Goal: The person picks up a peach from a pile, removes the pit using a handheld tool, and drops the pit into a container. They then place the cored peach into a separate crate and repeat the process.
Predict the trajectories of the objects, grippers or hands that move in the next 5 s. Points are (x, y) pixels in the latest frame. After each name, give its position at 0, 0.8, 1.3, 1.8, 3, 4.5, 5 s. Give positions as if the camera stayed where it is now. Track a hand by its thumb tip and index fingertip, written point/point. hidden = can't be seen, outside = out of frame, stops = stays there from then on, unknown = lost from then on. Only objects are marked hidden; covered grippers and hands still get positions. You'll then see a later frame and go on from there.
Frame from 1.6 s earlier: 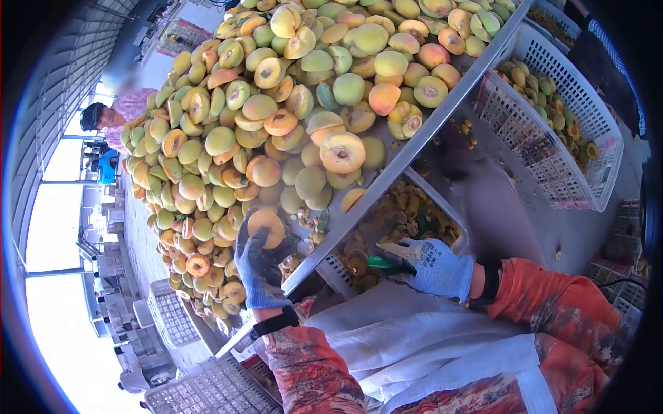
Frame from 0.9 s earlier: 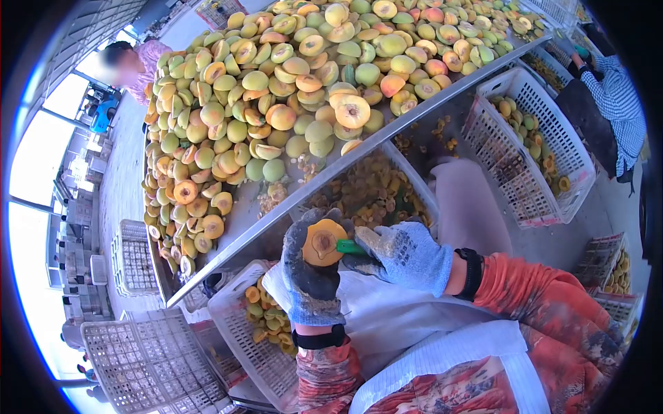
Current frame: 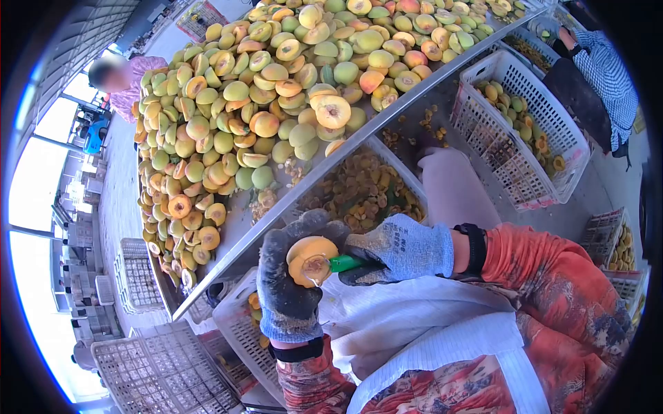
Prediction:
green-handled pitting tool: (344, 263) (343, 242) (335, 245) (361, 198) (363, 196) (345, 250) (339, 273)
orange peach half: (312, 261) (318, 230) (315, 222) hidden hidden hidden hidden
yellow peach half: hidden hidden hidden hidden (320, 214) (313, 248) (311, 258)
peach pit with orange flesh: (315, 268) (318, 236) (304, 233) (341, 189) hidden hidden hidden
left hand: (274, 247)/(299, 214) (294, 224)/(295, 212) (277, 213)/(294, 199) (222, 204)/(218, 198) (300, 206)/(311, 194) (289, 238)/(296, 213) (304, 254)/(290, 229)
right hand: (355, 280)/(346, 255) (355, 262)/(358, 229) (359, 270)/(340, 275) (369, 216)/(375, 196) (368, 215)/(372, 190) (357, 271)/(354, 238) (348, 296)/(346, 267)

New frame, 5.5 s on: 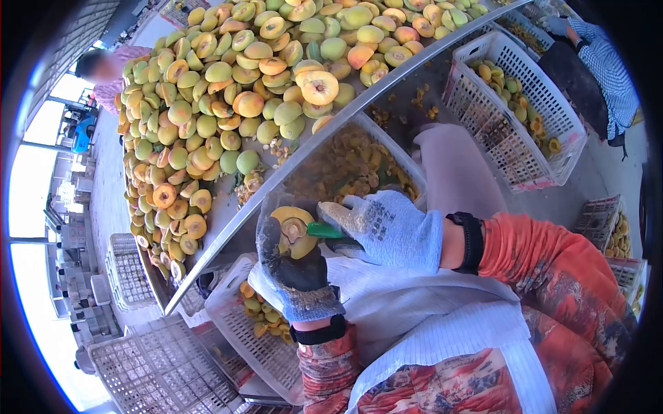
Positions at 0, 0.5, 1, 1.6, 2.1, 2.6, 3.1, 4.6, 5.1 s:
green-handled pitting tool: (322, 230) (319, 255) (312, 257) (327, 249) (337, 213) (343, 195) (339, 192) (335, 214) (334, 254)
yellow peach half: (292, 231) (289, 239) (287, 233) (313, 230) (311, 200) (298, 197) (314, 200) (307, 221) (306, 235)
left hand: (266, 225)/(269, 199) (268, 230)/(259, 212) (274, 220)/(269, 207) (294, 206)/(301, 200) (286, 176)/(307, 170) (276, 184)/(293, 174) (284, 190)/(303, 175) (278, 201)/(299, 186) (286, 222)/(295, 205)
right hand: (345, 247)/(330, 214) (327, 289)/(320, 261) (321, 294)/(320, 275) (340, 281)/(344, 277) (350, 242)/(346, 247) (350, 227)/(335, 221) (340, 211)/(339, 199) (342, 229)/(335, 201) (353, 260)/(334, 238)

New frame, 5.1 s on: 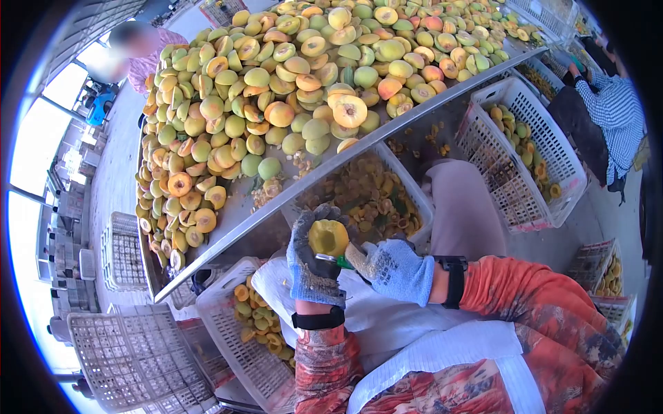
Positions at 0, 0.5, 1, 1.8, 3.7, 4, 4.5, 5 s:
green-handled pitting tool: (346, 263) (366, 211) (378, 166) (364, 261) hidden (374, 200) (357, 225) (340, 256)
small green peach half: (269, 168) (269, 168) (269, 168) (326, 259) hidden (319, 211) (319, 227) (322, 236)
left hand: (314, 223)/(321, 211) (227, 237)/(220, 226) (263, 155)/(256, 149) (330, 248)/(337, 225) (381, 204)/(378, 170) (319, 194)/(310, 175) (335, 216)/(330, 196) (303, 214)/(318, 203)
right hand: (363, 271)/(349, 248) (372, 224)/(370, 198) (384, 186)/(379, 161) (372, 281)/(370, 249) (384, 256)/(369, 264) (371, 203)/(366, 211) (368, 244)/(367, 214) (353, 271)/(347, 243)

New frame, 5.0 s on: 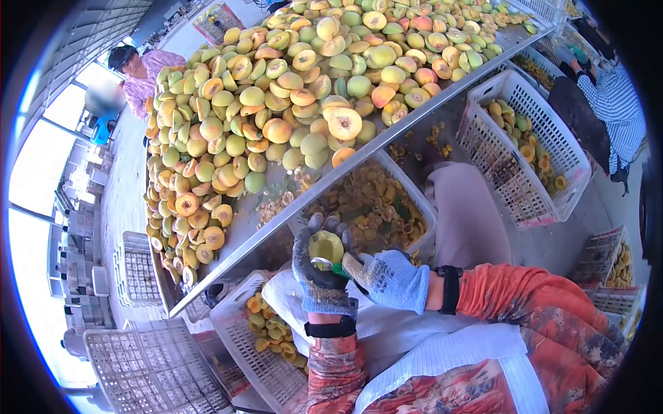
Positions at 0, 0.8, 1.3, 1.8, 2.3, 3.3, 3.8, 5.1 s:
green-handled pitting tool: (341, 269) (376, 201) (349, 229) (351, 257) (348, 276) (346, 283) (338, 266) (343, 252)
yellow-green peach half: (313, 144) (313, 140) (318, 229) (321, 250) (323, 265) (323, 272) (317, 260) (322, 225)
left hand: (301, 233)/(315, 220) (316, 149)/(310, 124) (292, 214)/(306, 207) (287, 238)/(309, 218) (322, 262)/(307, 241) (320, 272)/(301, 249) (300, 258)/(296, 243) (288, 211)/(300, 200)
right hand: (354, 282)/(347, 257) (384, 217)/(384, 193) (355, 247)/(358, 225) (356, 278)/(357, 248) (350, 300)/(357, 272) (364, 298)/(353, 272) (362, 282)/(358, 255) (354, 284)/(333, 261)

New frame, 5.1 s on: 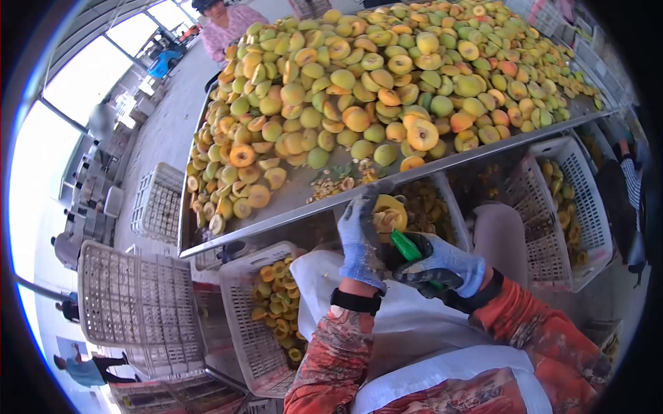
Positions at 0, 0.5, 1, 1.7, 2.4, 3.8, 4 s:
green-handled pitting tool: (404, 245) (436, 217) (429, 240) (389, 267) (433, 231) (406, 284) (403, 292)
yellow-green peach half: (387, 216) (415, 216) (390, 223) (375, 233) hidden hidden hidden
large yellow-orange peach half: (422, 135) (422, 135) (422, 135) (422, 135) (430, 131) (383, 280) (383, 286)
left hand: (365, 193)/(377, 187) (406, 213)/(405, 190) (369, 202)/(390, 193) (349, 212)/(367, 201) (429, 138)/(415, 107) (393, 275)/(383, 246) (388, 279)/(385, 251)
right hand: (406, 277)/(390, 252) (426, 226)/(424, 219) (426, 256)/(436, 235) (391, 282)/(398, 260) (434, 241)/(439, 232) (406, 302)/(420, 282) (402, 311)/(409, 296)

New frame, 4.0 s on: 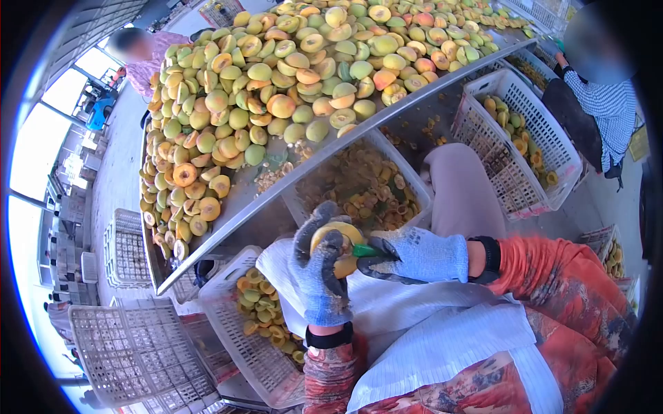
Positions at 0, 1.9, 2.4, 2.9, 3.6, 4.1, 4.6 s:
green-handled pitting tool: (364, 250) hidden hidden (327, 205) (341, 216) (363, 195) (361, 198)
large yellow-orange peach half: (338, 248) hidden hidden (299, 198) (316, 205) (343, 184) (338, 198)

